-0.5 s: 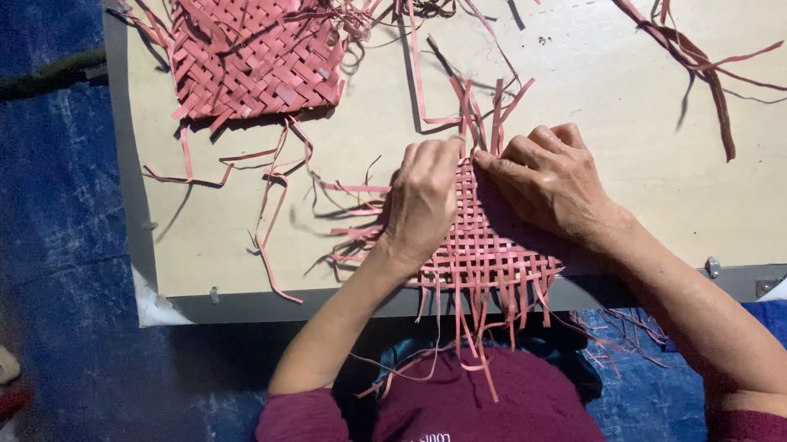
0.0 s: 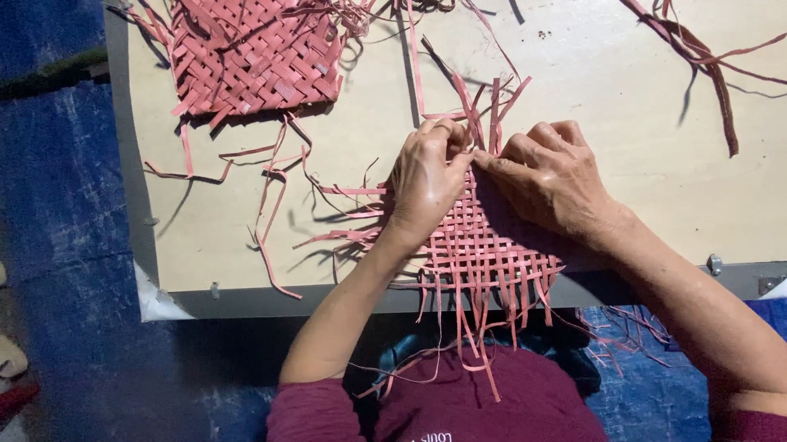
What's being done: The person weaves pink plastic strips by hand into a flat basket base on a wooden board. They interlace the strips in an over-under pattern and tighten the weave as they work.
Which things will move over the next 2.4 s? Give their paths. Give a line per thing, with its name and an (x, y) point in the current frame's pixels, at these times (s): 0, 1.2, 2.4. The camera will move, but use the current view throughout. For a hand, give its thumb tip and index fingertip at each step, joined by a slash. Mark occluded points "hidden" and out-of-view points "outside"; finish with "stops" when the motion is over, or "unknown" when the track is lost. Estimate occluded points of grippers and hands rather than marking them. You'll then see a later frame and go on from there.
left hand: (472, 156)/(465, 144) (472, 134)/(462, 132) (468, 159)/(465, 160)
right hand: (495, 162)/(475, 157) (496, 162)/(482, 156) (490, 158)/(504, 161)

